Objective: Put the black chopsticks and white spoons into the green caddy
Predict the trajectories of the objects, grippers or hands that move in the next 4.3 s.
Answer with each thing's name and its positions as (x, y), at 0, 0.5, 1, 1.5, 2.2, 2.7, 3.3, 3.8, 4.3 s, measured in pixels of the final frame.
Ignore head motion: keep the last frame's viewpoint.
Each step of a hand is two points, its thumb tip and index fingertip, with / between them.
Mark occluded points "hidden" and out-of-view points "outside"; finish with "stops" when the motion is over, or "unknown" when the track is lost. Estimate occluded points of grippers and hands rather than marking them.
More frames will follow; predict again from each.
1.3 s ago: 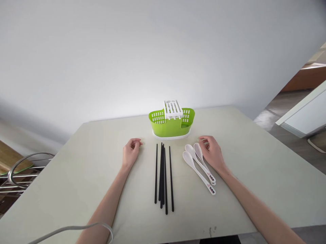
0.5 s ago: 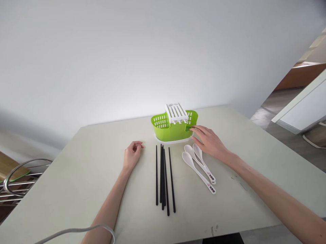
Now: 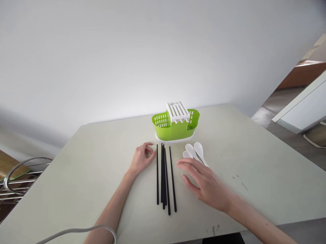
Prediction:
pair of black chopsticks: (159, 174) (160, 175) (160, 176) (142, 168) (132, 158) (136, 146) (146, 158) (169, 173) (178, 170)
left hand: (155, 151)/(154, 147) (162, 156)/(163, 151) (160, 157)/(162, 150) (149, 154)/(149, 147) (143, 149)/(145, 149) (141, 143)/(141, 143) (133, 143)/(132, 150) (159, 150)/(159, 159) (164, 152)/(172, 157)
right hand: (186, 175)/(175, 167) (184, 187)/(178, 187) (183, 191)/(177, 187) (182, 190)/(177, 187) (183, 191)/(177, 188) (182, 191)/(177, 188) (182, 190)/(177, 188) (182, 189)/(175, 182) (191, 186)/(184, 180)

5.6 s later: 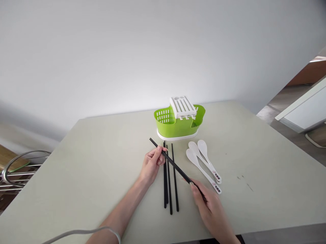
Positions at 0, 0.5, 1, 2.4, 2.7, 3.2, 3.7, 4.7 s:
pair of black chopsticks: (177, 169) (142, 127) (146, 98) (158, 111) stops
pair of black chopsticks: (166, 176) (166, 176) (166, 176) (166, 176) (166, 176) (154, 178) (151, 164) (182, 167)
left hand: (162, 147)/(167, 152) (130, 114)/(135, 122) (138, 81)/(142, 91) unknown
right hand: (192, 187)/(184, 182) (190, 187)/(185, 196) (186, 188)/(185, 199) (186, 188)/(183, 196) (187, 188)/(184, 195) (186, 188)/(184, 195) (187, 188)/(185, 196) (204, 181)/(184, 186)

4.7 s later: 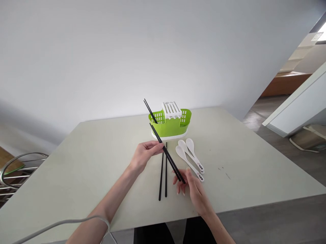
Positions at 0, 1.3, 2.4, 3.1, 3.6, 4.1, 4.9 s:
pair of black chopsticks: (167, 153) (165, 159) (164, 158) (136, 130) (135, 105) (147, 110) (150, 112)
left hand: (164, 144)/(163, 146) (157, 148)/(159, 152) (149, 144)/(152, 147) (119, 121)/(121, 125) (125, 93)/(124, 98) (145, 100)/(142, 104) (147, 105)/(146, 108)
right hand: (188, 169)/(173, 176) (178, 176)/(177, 189) (181, 172)/(175, 171) (179, 174)/(174, 172) (177, 176)/(171, 176) (176, 176)/(170, 177) (175, 178)/(170, 180)

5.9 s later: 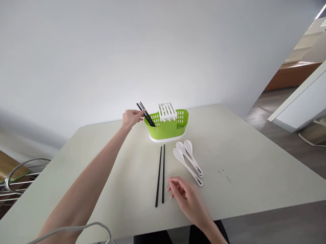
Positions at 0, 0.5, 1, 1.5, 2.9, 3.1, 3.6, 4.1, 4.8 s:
pair of black chopsticks: (161, 175) (161, 175) (151, 175) (150, 150) (163, 163) (160, 163) (123, 118) (131, 110) (143, 115)
left hand: (146, 110)/(143, 115) (156, 141)/(152, 143) (157, 165)/(156, 168) (153, 147)/(153, 150) (155, 151)/(158, 152) (150, 148)/(153, 150) (115, 113)/(116, 117) (125, 101)/(125, 105) (143, 110)/(141, 114)
right hand: (171, 184)/(167, 186) (171, 184)/(167, 186) (171, 184)/(167, 186) (171, 184)/(167, 186) (176, 180)/(170, 173) (176, 181)/(170, 174) (173, 183)/(168, 179) (173, 183)/(167, 181) (172, 184)/(167, 182)

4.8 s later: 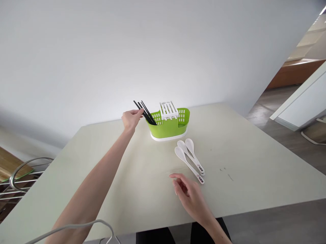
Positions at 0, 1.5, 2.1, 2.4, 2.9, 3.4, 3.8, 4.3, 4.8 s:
white soup spoon: (194, 156) (194, 156) (196, 156) (200, 155) (202, 139) (156, 110) (144, 114) (144, 117) hidden
left hand: (144, 109)/(142, 113) (135, 134)/(138, 141) (137, 140)/(139, 147) (136, 140)/(139, 147) (137, 140)/(139, 148) stops
right hand: (174, 181)/(168, 179) (182, 168)/(179, 169) (189, 145)/(189, 145) (193, 143)/(194, 144) (195, 124)/(197, 126) (160, 94)/(161, 98) (143, 101)/(144, 103) (144, 114)/(146, 115) (147, 117)/(144, 114)

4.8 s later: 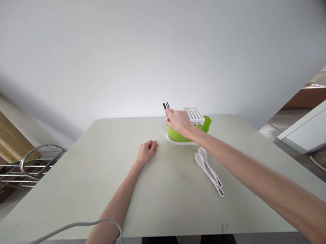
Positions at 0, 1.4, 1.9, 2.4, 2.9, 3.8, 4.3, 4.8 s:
white soup spoon: (209, 166) (209, 165) (211, 168) (212, 146) (182, 107) (168, 117) (170, 122) (170, 122)
right hand: (171, 118)/(167, 114) (204, 150)/(198, 148) (206, 151)/(206, 153) (215, 127)/(215, 131) (196, 93)/(192, 95) (175, 122)/(171, 123) (173, 124)/(170, 118) (201, 154)/(194, 152)

